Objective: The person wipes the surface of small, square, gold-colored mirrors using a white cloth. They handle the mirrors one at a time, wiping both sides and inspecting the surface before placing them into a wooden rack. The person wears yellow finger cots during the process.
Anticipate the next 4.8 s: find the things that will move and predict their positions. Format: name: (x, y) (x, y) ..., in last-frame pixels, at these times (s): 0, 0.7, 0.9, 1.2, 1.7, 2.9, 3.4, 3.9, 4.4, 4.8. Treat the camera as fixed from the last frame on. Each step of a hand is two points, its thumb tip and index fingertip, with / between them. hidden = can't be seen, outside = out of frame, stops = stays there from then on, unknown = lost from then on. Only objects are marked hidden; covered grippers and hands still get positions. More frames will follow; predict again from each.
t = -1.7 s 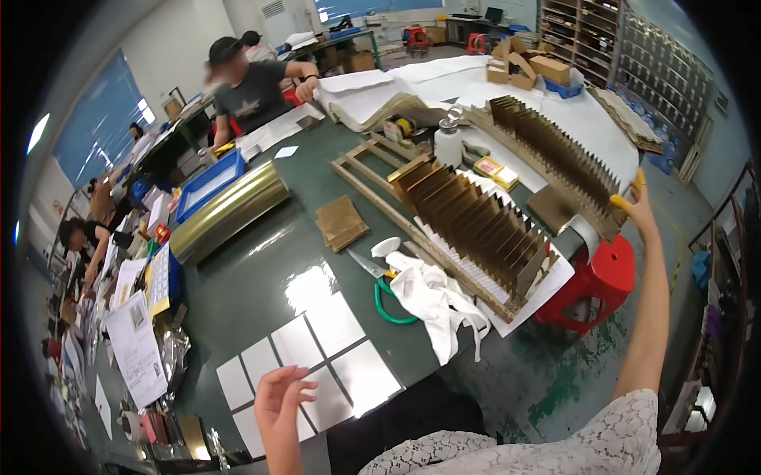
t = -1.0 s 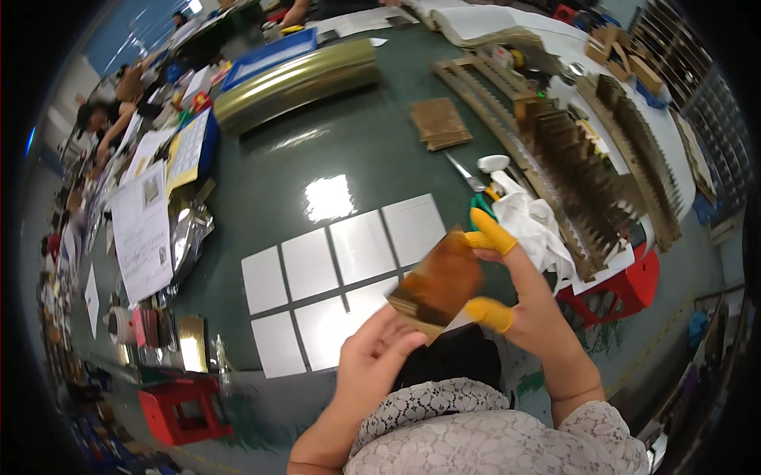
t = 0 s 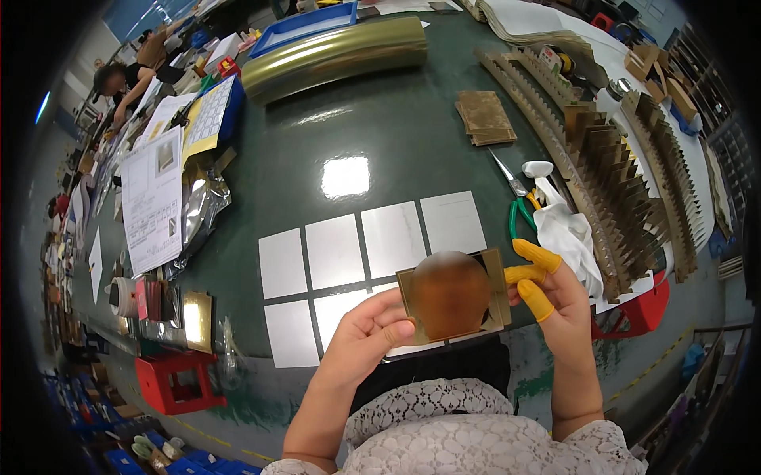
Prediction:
gold mirror with silver back: (453, 297) (452, 293) (452, 291) (449, 292) (448, 291) (427, 301) (298, 258) (427, 165) (438, 161) (441, 161)
left hand: (405, 326)/(414, 288) (404, 320)/(413, 283) (405, 315)/(414, 280) (401, 313)/(412, 282) (398, 310)/(412, 283) (368, 297)/(437, 280) (276, 303)/(293, 215) (420, 202)/(415, 127) (429, 191)/(430, 126) (431, 190)/(433, 126)
right hand: (524, 287)/(520, 245) (520, 287)/(514, 243) (518, 281)/(512, 241) (517, 281)/(511, 241) (514, 286)/(508, 246) (482, 303)/(477, 262) (496, 286)/(500, 253) (522, 278)/(524, 257) (514, 284)/(520, 270) (510, 288)/(519, 280)

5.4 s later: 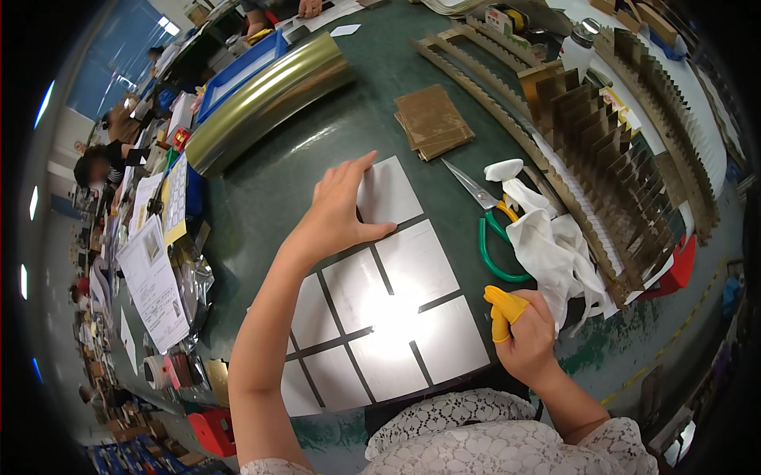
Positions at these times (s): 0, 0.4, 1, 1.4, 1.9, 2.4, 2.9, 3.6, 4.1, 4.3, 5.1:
gold mirror: hidden hidden hidden hidden hidden hidden hidden (515, 62) (477, 319) (481, 325) (487, 330)
white wiping cloth: (547, 259) (547, 259) (552, 269) (549, 292) (528, 339) (551, 316) (555, 340) (567, 338) (565, 345) (552, 339) (533, 349)
left hand: (389, 228)/(373, 156) (414, 213)/(407, 173) (557, 259)/(551, 248) (534, 325)/(546, 274) (524, 350)/(526, 326) (535, 343)/(540, 299) (530, 325)/(531, 318) (476, 51)/(480, 60) (420, 306)/(429, 313) (435, 313)/(442, 308) (476, 372)/(461, 303)
right hand: (495, 315)/(503, 312) (491, 319)/(504, 320) (526, 289)/(557, 256) (561, 317)/(555, 286) (566, 353)/(539, 314) (560, 342)/(561, 309) (545, 362)/(546, 342) (568, 352)/(562, 341) (557, 357)/(554, 345) (557, 352)/(550, 339) (539, 368)/(538, 360)

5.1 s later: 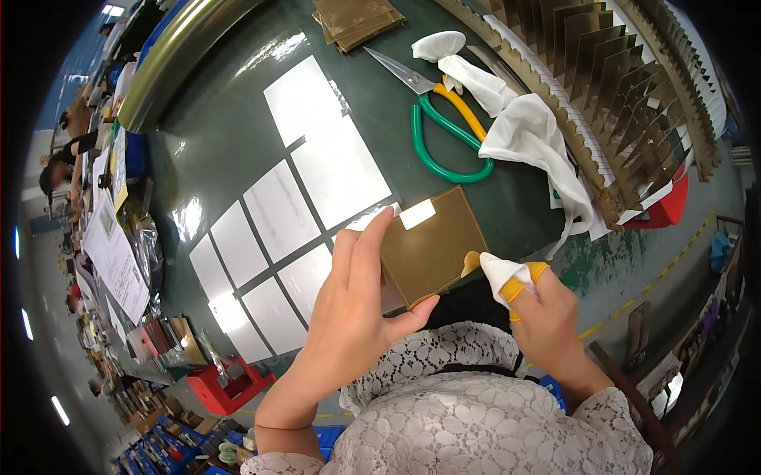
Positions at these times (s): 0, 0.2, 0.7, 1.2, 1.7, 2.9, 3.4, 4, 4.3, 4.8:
gold mirror: (433, 247) (431, 245) (431, 244) (427, 245) (426, 247) (394, 263) (374, 250) (336, 242) (317, 235) (292, 239)
white wiping cloth: (503, 273) (499, 265) (484, 259) (479, 245) (464, 230) (496, 228) (464, 229) (477, 189) (504, 159) (480, 192)
left hand: (425, 301)/(393, 213) (420, 294)/(390, 215) (420, 297)/(393, 215) (420, 299)/(393, 217) (422, 300)/(397, 215) (386, 314)/(337, 231) (373, 307)/(318, 219) (345, 292)/(287, 218) (332, 287)/(267, 217) (313, 288)/(244, 224)
right hand: (509, 298)/(507, 288) (507, 294)/(509, 288) (494, 292)/(494, 281) (490, 283)/(494, 270) (473, 273)/(479, 264) (498, 243)/(484, 203) (462, 256)/(456, 204) (484, 222)/(481, 188) (512, 207)/(506, 171) (504, 177)/(515, 145)

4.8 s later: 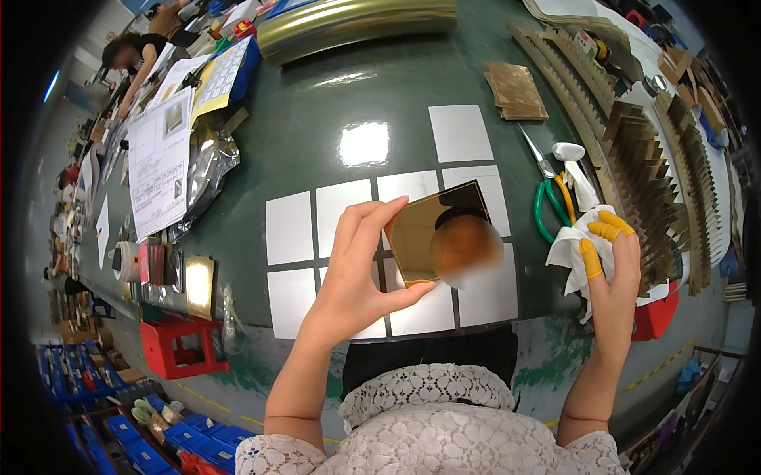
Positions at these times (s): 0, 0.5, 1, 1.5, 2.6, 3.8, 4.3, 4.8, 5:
gold mirror: (441, 234) (449, 253) (453, 261) (432, 259) (452, 215) (470, 288) (472, 289) (454, 282) (453, 280)
white balled cloth dauber: (568, 152) (568, 152) (568, 152) (566, 137) (656, 91) (527, 255) (517, 283) (507, 306) (506, 294)
left hand: (425, 284)/(409, 200) (430, 302)/(417, 217) (434, 306)/(418, 227) (416, 302)/(388, 221) (437, 271)/(402, 177) (452, 328)/(440, 233) (447, 329)/(442, 235) (432, 322)/(419, 224) unknown
right hand: (588, 248)/(598, 232) (518, 281)/(509, 252) (581, 207)/(591, 190) (574, 155)/(583, 143) (660, 76)/(663, 91) (541, 274)/(550, 256) (532, 305)/(531, 279) (524, 327)/(520, 307) (520, 319)/(519, 298)

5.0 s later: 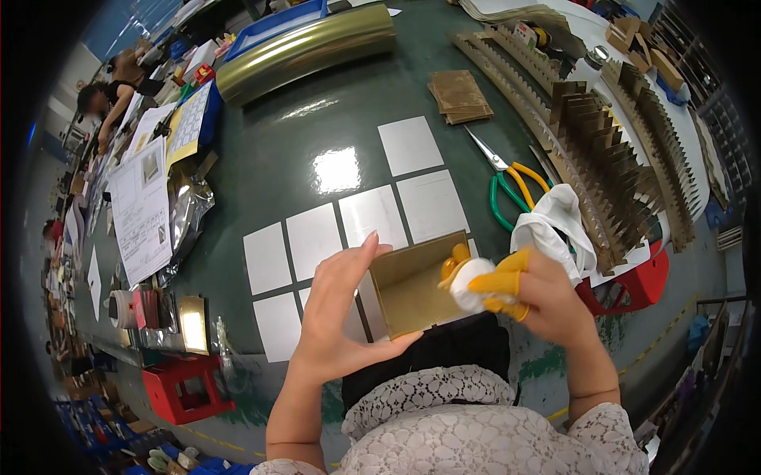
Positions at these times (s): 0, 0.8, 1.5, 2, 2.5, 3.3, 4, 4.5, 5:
gold mirror: (415, 279) (410, 272) (384, 275) (425, 297) (411, 302) (419, 307) (401, 302) (438, 280) (599, 160)
white balled cloth dauber: (471, 285) (448, 338) (432, 377) (420, 309) (458, 287) (435, 295) (471, 183) (485, 201) (485, 201)
right hand: (491, 307)/(486, 287) (473, 353)/(464, 339) (452, 382)/(457, 360) (444, 325)/(453, 309) (480, 299)/(489, 287) (452, 319)/(465, 297) (483, 213)/(492, 195) (458, 306)/(478, 247) (591, 196)/(628, 151)

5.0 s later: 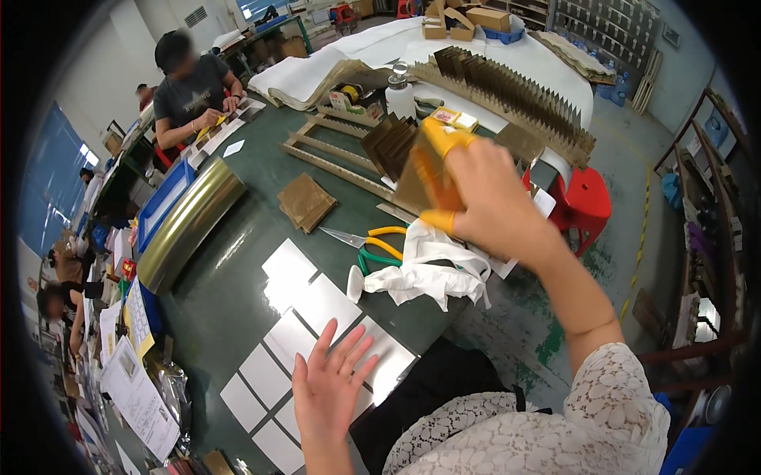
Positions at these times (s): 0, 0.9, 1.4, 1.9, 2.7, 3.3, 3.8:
gold mirror: (426, 180) (459, 156) (459, 156) (459, 156) hidden hidden hidden
gold mirror: hidden hidden (571, 153) (362, 377) (335, 372) (344, 377) (341, 380)
left hand: (295, 352)/(337, 323) (237, 388)/(253, 365) (349, 356)/(365, 331) (329, 375)/(348, 349) (292, 384)/(314, 356) (294, 390)/(323, 362) (296, 393)/(319, 365)
right hand: (436, 217)/(445, 151) (568, 139)/(590, 107) (565, 201)/(570, 104) (394, 400)/(334, 352) (372, 343)/(351, 335) (374, 345)/(356, 341) (369, 350)/(354, 345)

